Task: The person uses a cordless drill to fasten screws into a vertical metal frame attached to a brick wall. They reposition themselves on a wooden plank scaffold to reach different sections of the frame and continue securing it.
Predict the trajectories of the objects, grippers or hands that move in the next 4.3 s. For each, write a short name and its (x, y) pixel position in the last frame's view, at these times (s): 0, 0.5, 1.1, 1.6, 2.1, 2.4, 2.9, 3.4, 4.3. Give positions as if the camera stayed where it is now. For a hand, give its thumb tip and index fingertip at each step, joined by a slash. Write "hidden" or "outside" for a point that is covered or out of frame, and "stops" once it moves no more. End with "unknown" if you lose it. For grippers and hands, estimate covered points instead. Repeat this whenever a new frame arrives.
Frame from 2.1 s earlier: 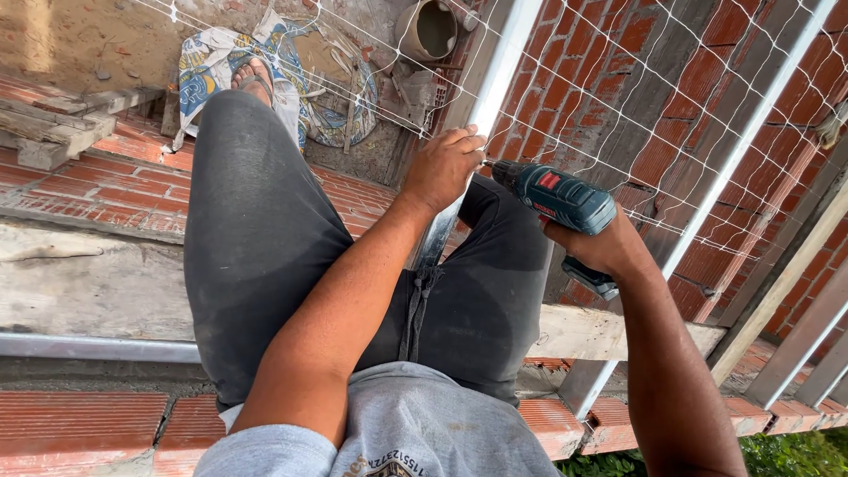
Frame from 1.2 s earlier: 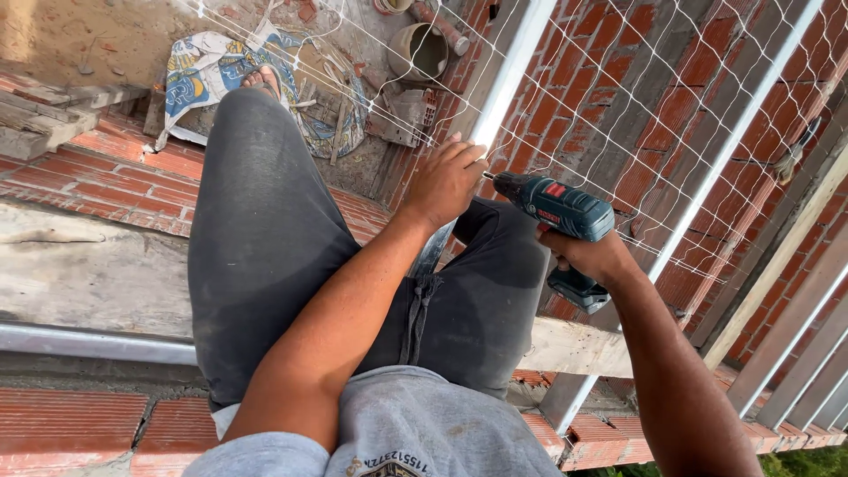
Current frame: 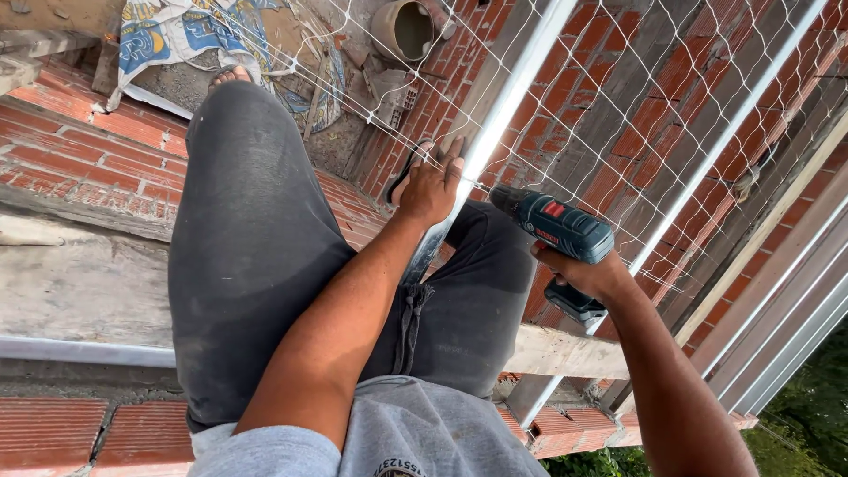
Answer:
right hand: (538, 252)/(548, 266) (532, 245)/(548, 251) (533, 257)/(546, 258) (536, 240)/(547, 241) (534, 249)/(544, 242) stops

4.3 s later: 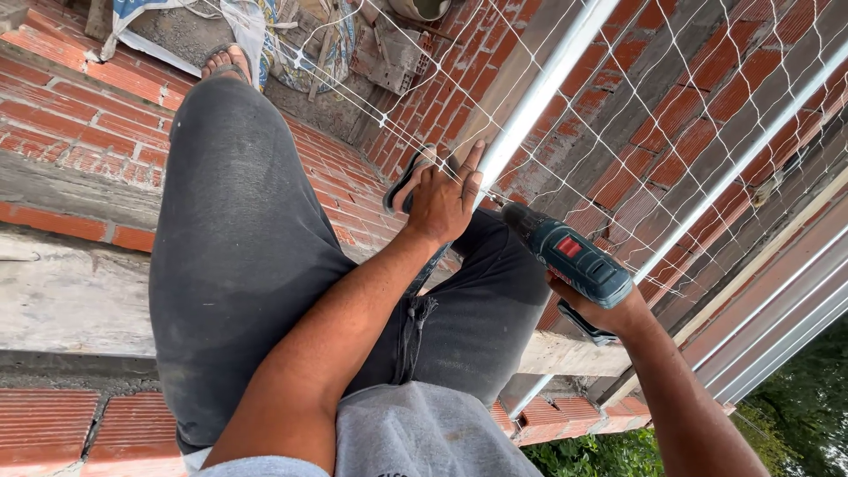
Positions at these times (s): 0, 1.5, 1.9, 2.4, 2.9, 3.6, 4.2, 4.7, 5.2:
teal cordless drill: (576, 262) (578, 263) (578, 263) (549, 252) (630, 238) (621, 381) (600, 397) (607, 423) (555, 363)
left hand: (475, 178)/(479, 146) (479, 187)/(482, 150) (479, 188)/(481, 150) (480, 186)/(485, 146) (464, 182)/(457, 145) (557, 357)/(537, 350) outside outside outside
right hand: (548, 286)/(551, 263) (555, 280)/(565, 264) (556, 278)/(569, 266) (530, 269)/(547, 261) (583, 244)/(584, 248) (572, 356)/(574, 345) (554, 369)/(555, 364) (559, 399)/(563, 388) (520, 358)/(545, 371)

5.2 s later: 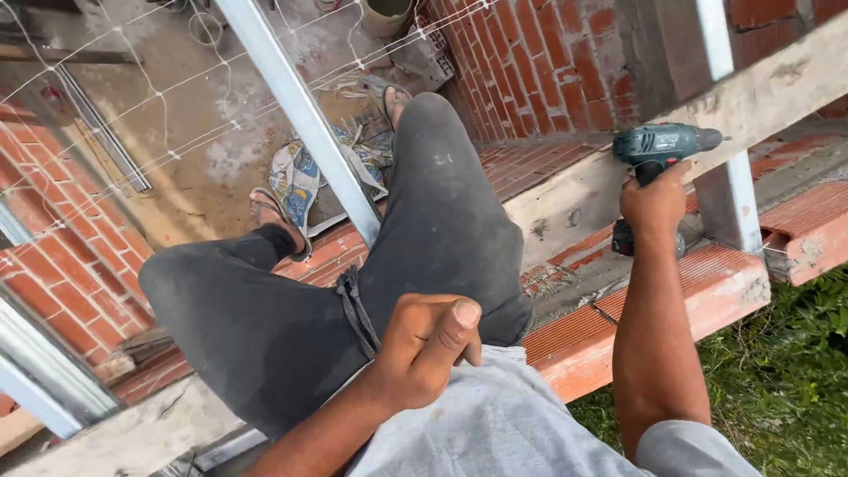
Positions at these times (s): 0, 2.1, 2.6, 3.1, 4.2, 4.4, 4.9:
right hand: (633, 180)/(689, 161) (444, 203)/(473, 160) (443, 203)/(471, 161) (442, 203)/(469, 162) (507, 317)/(511, 313) (511, 312)/(522, 317) (503, 272)/(511, 267)

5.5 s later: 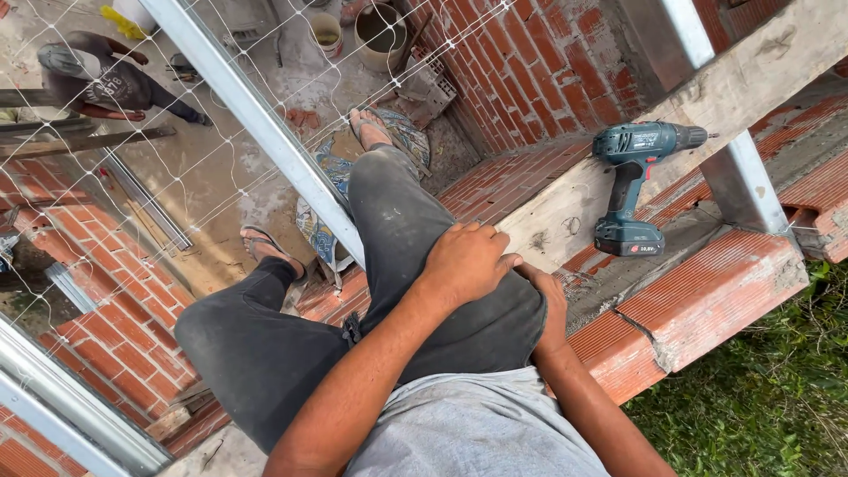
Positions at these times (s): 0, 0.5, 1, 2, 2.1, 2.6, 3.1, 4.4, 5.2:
left hand: (520, 259)/(503, 248) (509, 301)/(511, 295) (470, 463)/(503, 466) (419, 314)/(439, 363) (424, 317)/(442, 367) (435, 315)/(449, 372) (440, 314)/(453, 369) (426, 309)/(433, 350) (411, 304)/(421, 321)
right hand: (511, 291)/(518, 267) (520, 303)/(530, 271) (547, 346)/(544, 330) (424, 327)/(407, 303) (421, 333)/(401, 311) (439, 331)/(424, 318) (446, 327)/(432, 317) (458, 326)/(437, 314) (468, 282)/(442, 272)

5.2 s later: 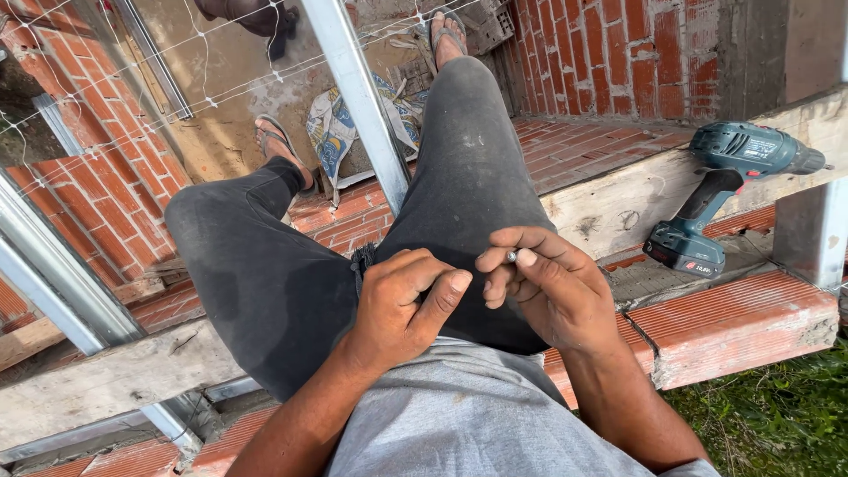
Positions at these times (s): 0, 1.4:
small metal screw: (511, 256) (491, 271)
left hand: (462, 269)/(464, 290) (475, 292)/(485, 275)
right hand: (524, 259)/(496, 238) (498, 280)/(498, 268)

